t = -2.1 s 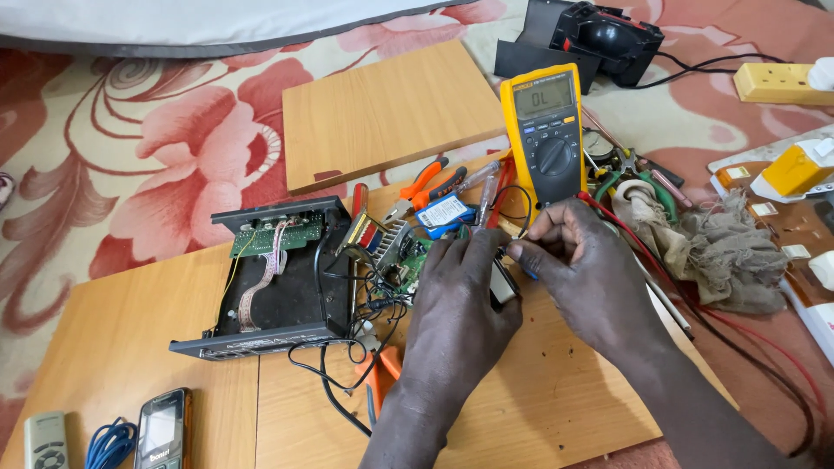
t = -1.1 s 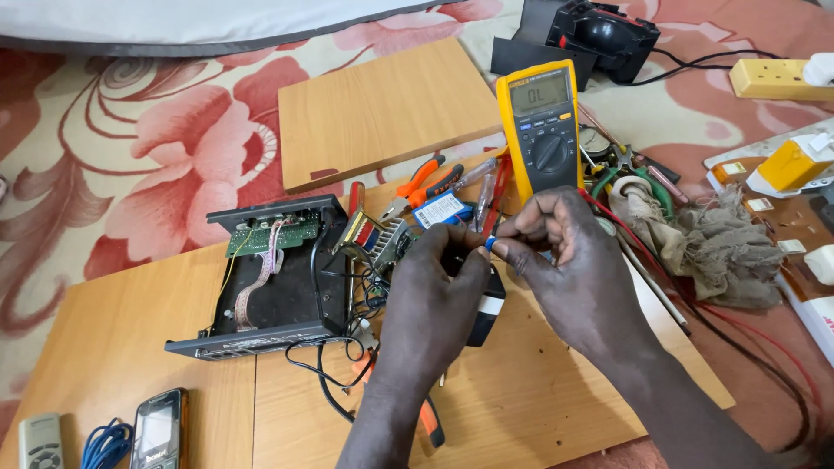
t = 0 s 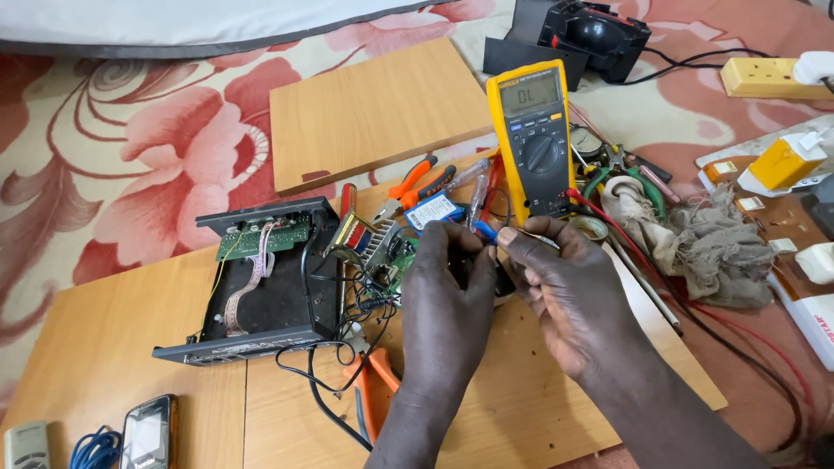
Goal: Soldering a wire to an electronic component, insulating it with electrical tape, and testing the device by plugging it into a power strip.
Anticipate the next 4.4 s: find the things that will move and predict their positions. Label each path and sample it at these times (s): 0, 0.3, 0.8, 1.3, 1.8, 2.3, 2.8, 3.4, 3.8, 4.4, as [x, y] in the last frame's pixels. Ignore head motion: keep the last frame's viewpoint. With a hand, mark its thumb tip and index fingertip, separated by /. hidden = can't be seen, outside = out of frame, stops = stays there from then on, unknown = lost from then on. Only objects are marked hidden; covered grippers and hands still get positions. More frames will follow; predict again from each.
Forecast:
left hand: [487, 255]/[479, 247] [495, 253]/[468, 233] [497, 264]/[481, 237] [494, 254]/[499, 249] [490, 252]/[495, 242] [484, 256]/[486, 245] [473, 246]/[480, 242] [483, 252]/[485, 247] [490, 251]/[492, 245] [488, 251]/[492, 241]
right hand: [502, 236]/[526, 227] [522, 220]/[537, 204] [502, 229]/[500, 204] [506, 235]/[517, 214] [541, 219]/[533, 223] [510, 219]/[491, 216] [497, 243]/[489, 232] [502, 229]/[507, 198] [500, 234]/[525, 222] [513, 221]/[515, 214]

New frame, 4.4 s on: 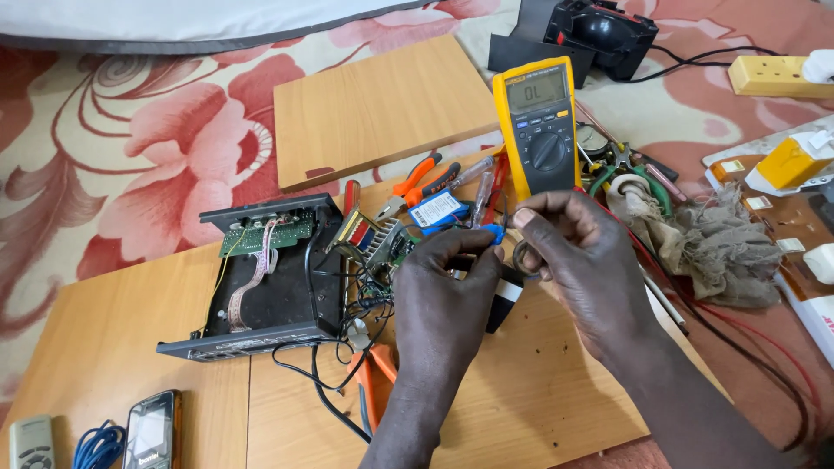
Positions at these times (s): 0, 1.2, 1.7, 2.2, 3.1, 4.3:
black and white power adapter with cable: [503, 297] [501, 291] [501, 298] [491, 304] hidden [487, 261]
left hand: [493, 251]/[497, 241] [489, 244]/[489, 250] [499, 247]/[495, 252] [495, 239]/[491, 250] [485, 254]/[480, 252] [415, 218]/[435, 223]
right hand: [518, 221]/[520, 214] [507, 236]/[525, 224] [510, 233]/[530, 224] [511, 224]/[520, 205] [511, 217]/[515, 226] [494, 256]/[485, 223]

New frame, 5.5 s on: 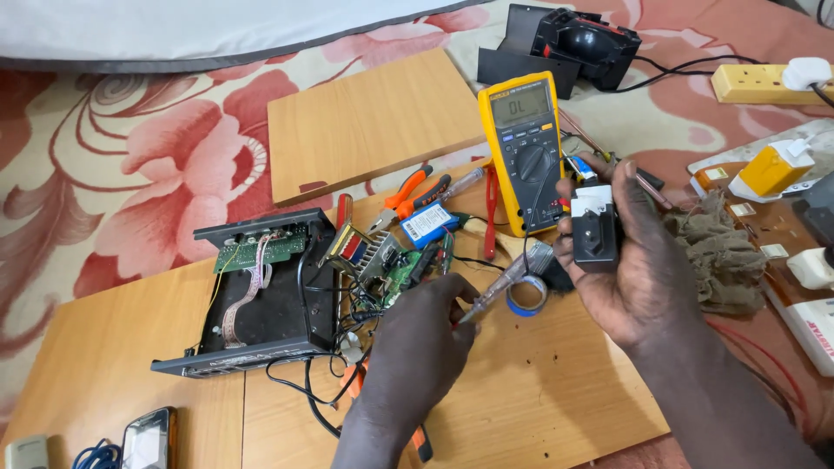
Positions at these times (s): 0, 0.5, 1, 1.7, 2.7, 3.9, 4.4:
black and white power adapter with cable: [594, 229] [640, 285] [481, 340] [598, 278] [532, 373] [670, 273] [496, 360]
clear-handled tester screwdriver: [485, 300] [446, 331] stops
left hand: [472, 327]/[476, 303] [413, 228]/[388, 230] [471, 276]/[477, 247] [405, 291]/[428, 284] [408, 229]/[410, 239] [389, 235]/[390, 244] [420, 235]/[420, 223]
right hand: [625, 172]/[582, 160] [635, 212]/[603, 208] [453, 284]/[435, 223] [602, 188]/[553, 166] [458, 313]/[417, 290] [672, 155]/[651, 165] [446, 279]/[430, 274]

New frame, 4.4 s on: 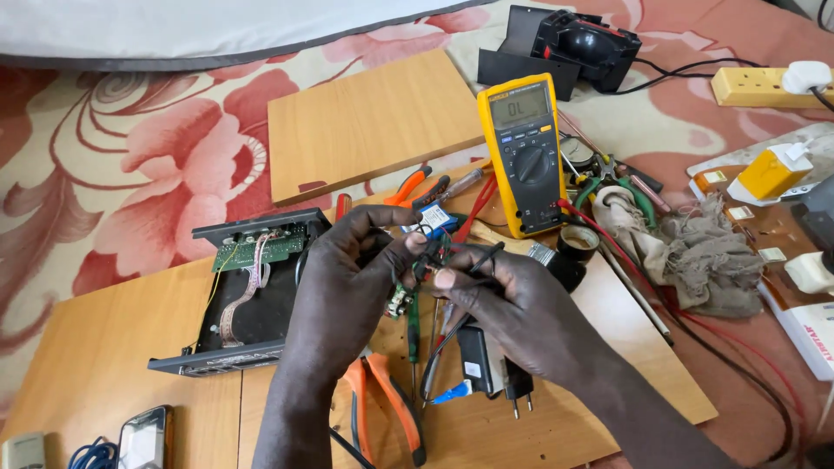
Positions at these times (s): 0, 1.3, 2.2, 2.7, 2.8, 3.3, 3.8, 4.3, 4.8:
black and white power adapter with cable: [493, 361] [632, 247] [639, 335] [617, 347] [613, 340] [590, 273] [562, 277] [547, 230] [521, 237]
left hand: [418, 236]/[418, 223] [174, 253]/[194, 255] [406, 202]/[469, 275] [371, 216]/[387, 183] [325, 207]/[336, 172] [123, 207]/[118, 180] [241, 186]/[272, 243] [442, 221]/[455, 213] [477, 245]/[485, 250]
right hand: [443, 280]/[428, 274] [659, 163]/[647, 178] [591, 204]/[572, 250] [525, 272]/[511, 297] [529, 270]/[483, 259] [572, 205]/[533, 229] [543, 232]/[528, 217] [577, 247]/[527, 194] [548, 238]/[520, 203]

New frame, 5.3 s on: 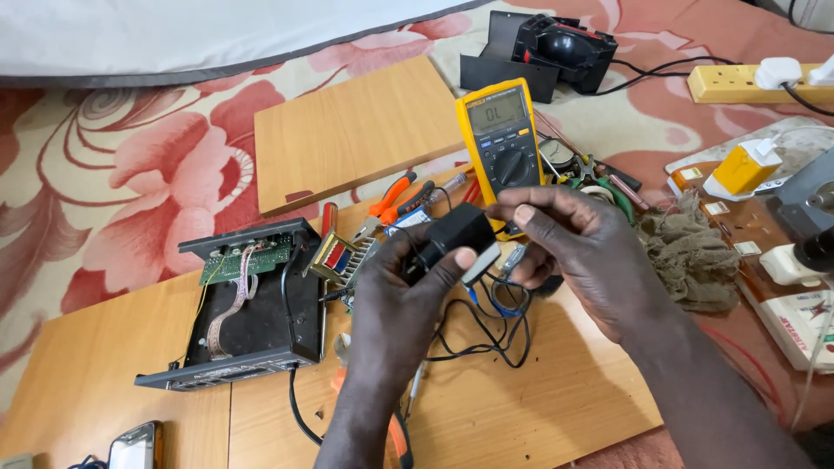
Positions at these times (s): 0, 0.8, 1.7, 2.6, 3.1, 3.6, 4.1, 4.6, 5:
black and white power adapter with cable: [460, 242] [388, 211] [507, 264] [546, 237] [530, 241] [524, 239] [540, 235] [533, 240] [526, 245]
left hand: [467, 252]/[456, 235] [355, 211]/[370, 230] [497, 256]/[492, 242] [517, 272]/[515, 263] [534, 282]/[515, 266] [528, 284]/[522, 264] [538, 286]/[537, 280] [512, 270]/[521, 267] [506, 268]/[520, 266]
right hand: [521, 215]/[502, 199] [586, 203]/[594, 198] [523, 278]/[514, 210] [557, 241]/[558, 184] [539, 248]/[548, 196] [529, 258]/[537, 191] [535, 249]/[567, 184] [528, 261]/[544, 186] [529, 273]/[529, 197]

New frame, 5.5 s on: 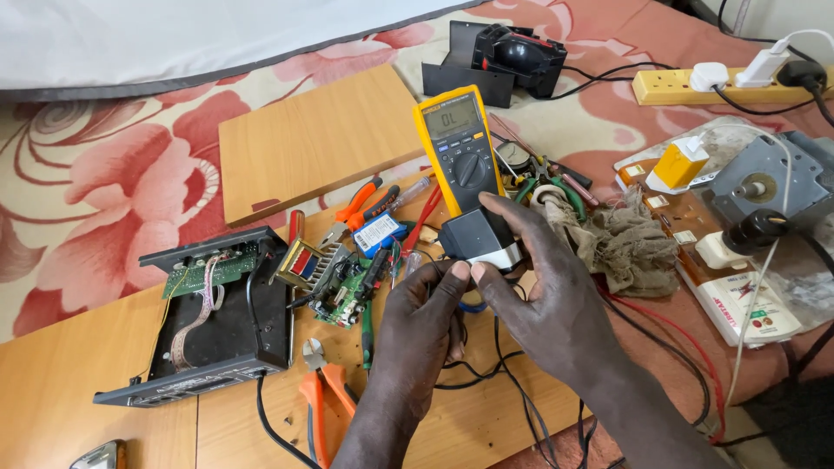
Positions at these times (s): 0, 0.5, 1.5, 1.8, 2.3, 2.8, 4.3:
black and white power adapter with cable: [478, 240] [488, 235] [612, 193] [549, 209] [469, 256] [475, 259] [471, 245]
left hand: [464, 263]/[484, 278] [475, 269]/[492, 271] [434, 253]/[449, 258] [448, 256]/[461, 266] [479, 268]/[476, 275] [493, 279]/[484, 270] [479, 266]/[476, 256]
right hand: [478, 268]/[485, 197] [489, 263]/[494, 195] [612, 201]/[625, 171] [556, 222]/[592, 176] [477, 256]/[477, 218] [489, 246]/[483, 218] [657, 180]/[701, 169]

